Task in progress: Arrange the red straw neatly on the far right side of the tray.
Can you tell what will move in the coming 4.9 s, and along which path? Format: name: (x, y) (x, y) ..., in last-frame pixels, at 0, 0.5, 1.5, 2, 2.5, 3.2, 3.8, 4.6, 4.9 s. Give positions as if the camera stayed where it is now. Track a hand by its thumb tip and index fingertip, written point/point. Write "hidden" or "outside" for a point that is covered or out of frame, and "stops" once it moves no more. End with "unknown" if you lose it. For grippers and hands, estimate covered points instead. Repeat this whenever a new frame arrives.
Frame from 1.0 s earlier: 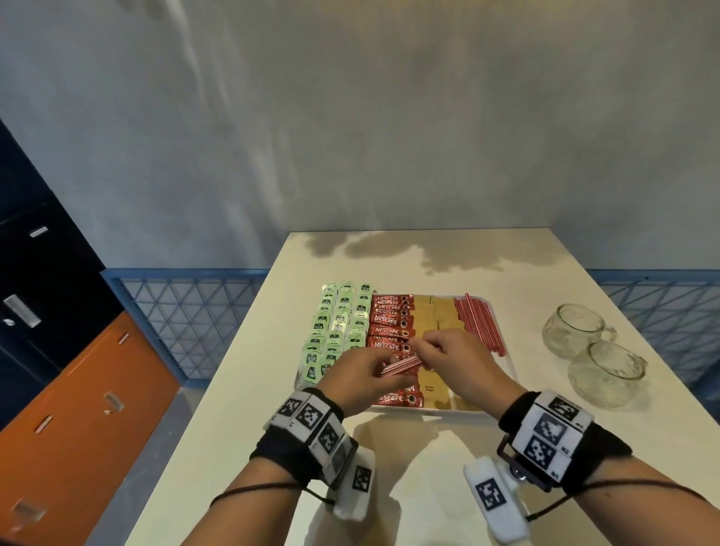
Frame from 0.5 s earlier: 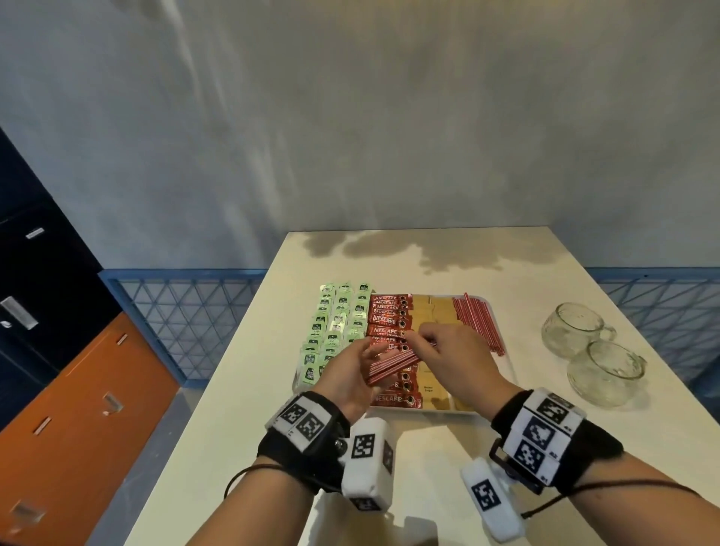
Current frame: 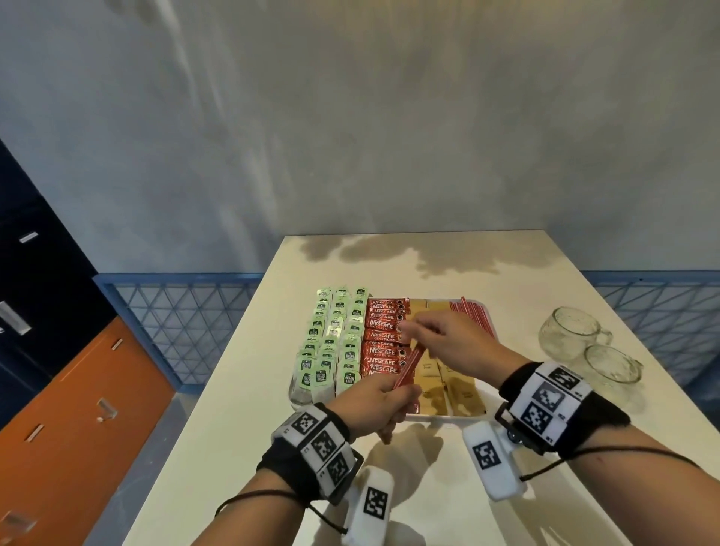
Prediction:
bunch of red straws: (408, 369) (395, 356) (393, 358) (404, 353) (494, 355) (491, 388) stops
left hand: (418, 386)/(410, 407) (408, 364)/(406, 387) (407, 366)/(404, 384) (425, 364)/(420, 379) (479, 367)/(456, 337) (501, 399)/(479, 337) (503, 393)/(477, 342) (498, 390)/(466, 328) (498, 393)/(474, 331)
right hand: (402, 320)/(402, 339) (397, 331)/(392, 298) (379, 331)/(370, 318) (397, 330)/(402, 343) (485, 324)/(485, 341) (486, 373)/(480, 338) (488, 377)/(490, 342) (472, 339)/(470, 320) (484, 352)/(483, 322)

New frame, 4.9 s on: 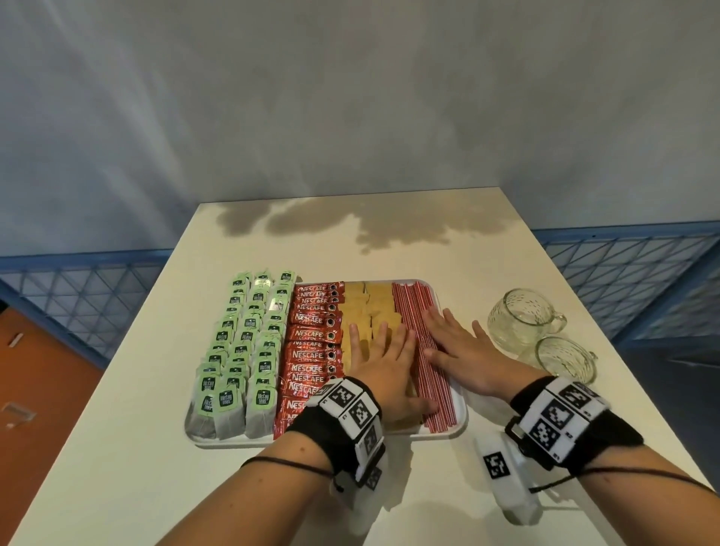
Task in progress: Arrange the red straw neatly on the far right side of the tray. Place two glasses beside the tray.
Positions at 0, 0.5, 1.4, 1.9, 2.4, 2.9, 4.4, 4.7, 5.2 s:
bunch of red straws: (435, 391) (435, 393) (388, 375) (388, 375) (388, 375) (388, 375) (388, 375) (388, 375) hidden
white tray of sachets and tea bags: (328, 356) (328, 356) (296, 349) (289, 347) stops
clear glass mug: (559, 364) (559, 364) (559, 364) (559, 364) (519, 402) (436, 432) (344, 312) (414, 329) (442, 339)
clear glass mug: (522, 320) (522, 320) (522, 320) (522, 320) (522, 320) (524, 325) (424, 282) stops
left hand: (439, 401)/(414, 325) (436, 414)/(421, 334) (243, 439)/(176, 333) (245, 437)/(179, 344) (403, 431)/(399, 379) (468, 465)/(423, 392) (378, 309)/(331, 286) (414, 347)/(388, 292) (459, 368)/(416, 324)
right hand: (425, 350)/(426, 311) (424, 377)/(427, 328) (348, 428)/(379, 303) (404, 399)/(421, 306) (499, 408)/(528, 349) (495, 359)/(513, 318) (370, 310)/(364, 299) (431, 316)/(419, 328) (453, 309)/(458, 327)

